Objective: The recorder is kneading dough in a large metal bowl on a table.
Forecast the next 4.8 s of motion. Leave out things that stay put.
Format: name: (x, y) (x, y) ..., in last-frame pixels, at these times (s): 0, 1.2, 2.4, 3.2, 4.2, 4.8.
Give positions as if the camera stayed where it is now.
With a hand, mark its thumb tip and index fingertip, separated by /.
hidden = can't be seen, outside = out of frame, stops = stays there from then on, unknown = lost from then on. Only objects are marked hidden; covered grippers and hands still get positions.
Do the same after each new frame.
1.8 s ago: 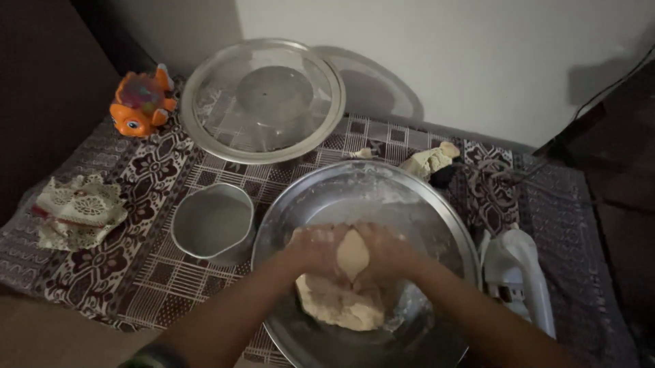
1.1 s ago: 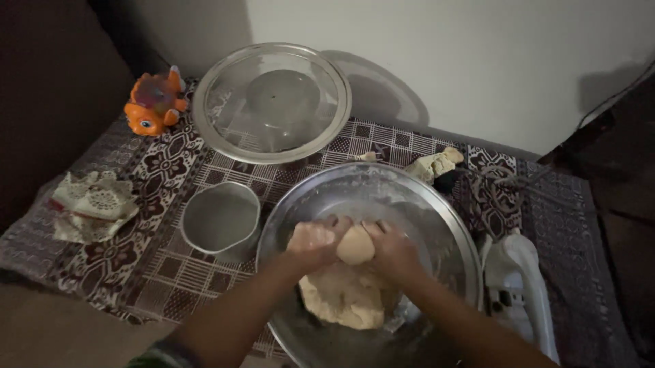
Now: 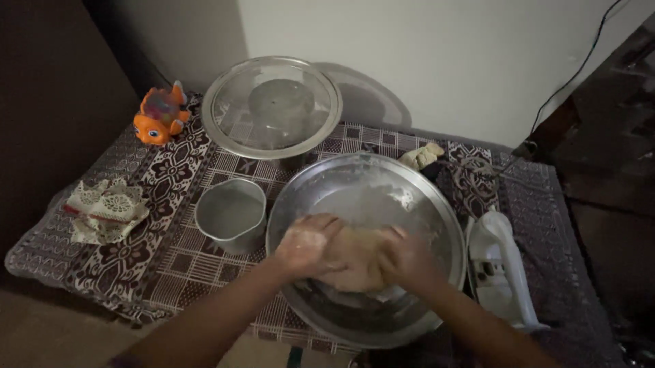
beige lump of dough: (358, 260) (343, 272) (333, 275) (339, 281) (330, 278) (341, 276)
left hand: (348, 274)/(341, 227) (254, 214)/(254, 215) (353, 304)/(354, 262) (384, 282)/(380, 254) (287, 217)/(301, 225) (305, 231)/(305, 229)
right hand: (375, 264)/(376, 242) (375, 198)/(364, 203) (348, 285)/(356, 256) (419, 241)/(401, 243) (348, 270)/(355, 246) (352, 276)/(356, 246)

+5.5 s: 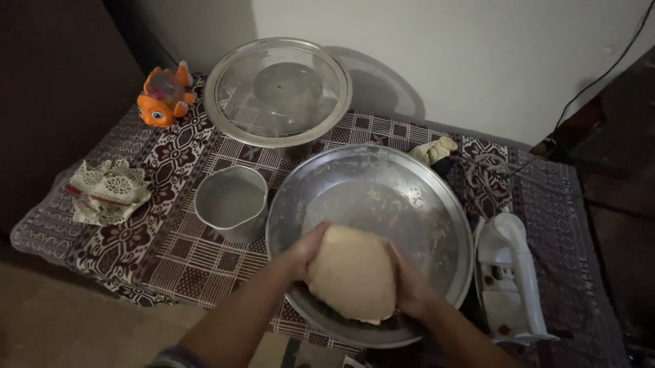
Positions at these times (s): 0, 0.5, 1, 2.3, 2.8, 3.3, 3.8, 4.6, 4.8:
left hand: (329, 221)/(342, 240) (323, 230)/(317, 231) (336, 227)/(337, 227) (361, 323)/(353, 246) (335, 272)/(334, 234) (259, 199)/(256, 201) (258, 187)/(255, 190) (353, 264)/(356, 235) (343, 263)/(341, 227)
right hand: (388, 247)/(366, 250) (379, 239)/(371, 244) (374, 234)/(363, 242) (352, 279)/(361, 246) (384, 274)/(381, 246) (417, 213)/(401, 213) (383, 215)/(370, 217) (370, 244)/(364, 232) (393, 249)/(394, 228)

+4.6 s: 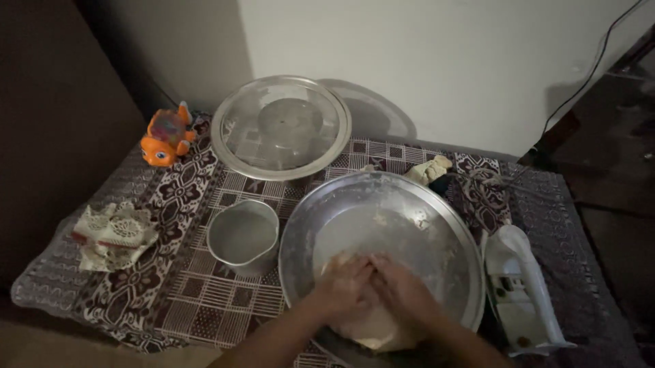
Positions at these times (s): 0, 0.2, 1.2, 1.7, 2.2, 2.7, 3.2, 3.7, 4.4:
left hand: (371, 291)/(370, 261) (360, 291)/(353, 254) (366, 272)/(344, 246) (368, 273)/(342, 242) (369, 274)/(341, 239) (368, 273)/(342, 240) (366, 274)/(341, 242) (365, 273)/(340, 241) (347, 233)/(345, 240)
right hand: (385, 269)/(377, 256) (407, 271)/(404, 249) (363, 219)/(363, 216) (399, 242)/(393, 238) (407, 253)/(401, 247) (405, 261)/(398, 259) (391, 245)/(389, 242) (409, 255)/(397, 252) (404, 279)/(399, 274)

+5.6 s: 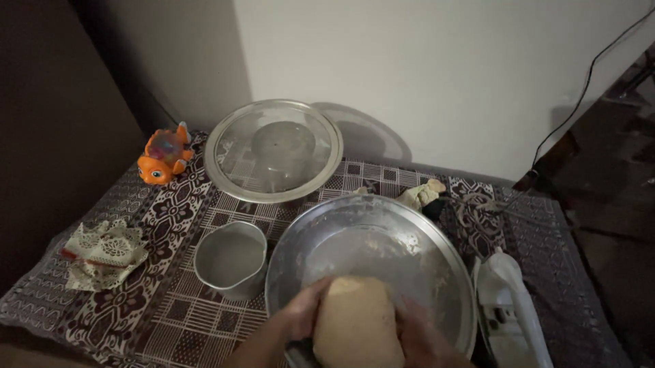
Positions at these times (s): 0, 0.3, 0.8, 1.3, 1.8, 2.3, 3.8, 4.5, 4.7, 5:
beige lump of dough: (356, 325) (358, 322) (368, 250) (363, 299) (365, 304) (367, 298) (357, 289) (352, 287) (350, 292) (360, 294)
left hand: (329, 272)/(351, 289) (335, 276)/(355, 295) (329, 219)/(351, 232) (335, 291)/(330, 282) (369, 344)/(360, 322) (367, 336)/(354, 322) (362, 288)/(347, 280) (361, 264)/(349, 247) (360, 270)/(344, 257) (367, 276)/(350, 270)
right hand: (405, 291)/(374, 308) (396, 300)/(368, 309) (374, 284)/(375, 261) (389, 329)/(378, 322) (365, 320)/(372, 331) (367, 317)/(355, 300) (363, 268)/(365, 265) (359, 252)/(359, 246) (357, 250)/(351, 249) (361, 264)/(360, 263)

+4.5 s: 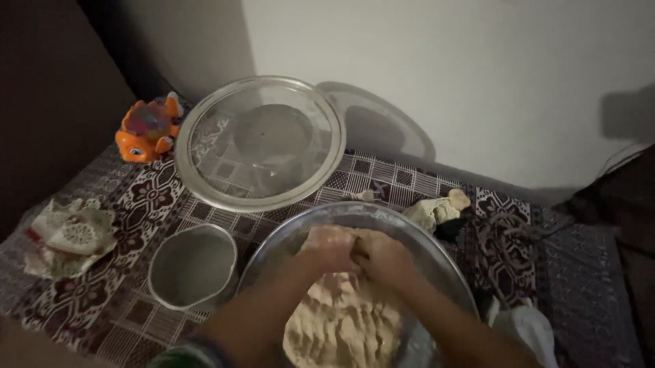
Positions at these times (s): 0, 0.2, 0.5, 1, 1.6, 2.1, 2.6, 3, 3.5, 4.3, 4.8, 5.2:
beige lump of dough: (344, 302) (342, 303) (354, 304) (354, 294) (355, 305) (357, 303) (352, 312) (350, 303) (349, 311) (354, 307) (359, 291) (355, 302)
left hand: (358, 277)/(348, 252) (356, 281)/(341, 261) (364, 285)/(347, 275) (351, 355)/(344, 318) (361, 364)/(371, 314) (398, 340)/(372, 317) (385, 326)/(361, 318) (371, 323)/(357, 294) (353, 313)/(342, 304) outside outside/(343, 360) (341, 366)/(314, 351)
right hand: (357, 263)/(358, 255) (357, 256)/(351, 253) (361, 270)/(359, 268) (352, 338)/(355, 327) (361, 334)/(367, 324) (380, 320)/(387, 313) (376, 302)/(378, 298) (368, 294)/(372, 284) (359, 293)/(367, 282) outside outside/(357, 357) (338, 332)/(342, 334)

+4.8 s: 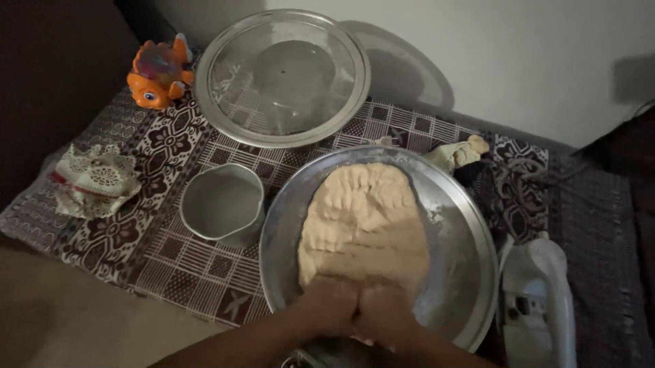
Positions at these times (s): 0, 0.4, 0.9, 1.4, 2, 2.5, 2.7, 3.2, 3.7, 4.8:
beige lump of dough: (364, 245) (359, 256) (360, 253) (360, 241) (353, 257) (351, 257) (347, 253) (347, 255) (356, 262) (352, 280)
left hand: (365, 345)/(348, 307) (346, 312)/(320, 299) (344, 283)/(335, 273) (355, 270)/(351, 256) (385, 304)/(366, 279) (380, 284)/(358, 273) (377, 279)/(352, 272) (321, 148)/(325, 183) (337, 189)/(332, 219) (341, 265)/(347, 223)
right hand: (352, 318)/(361, 305) (343, 282)/(347, 285) (349, 265)/(351, 263) (355, 247)/(354, 248) (372, 287)/(374, 285) (373, 267)/(376, 263) (366, 262)/(371, 261) (428, 171)/(391, 199) (388, 217)/(373, 224) (359, 279)/(362, 223)

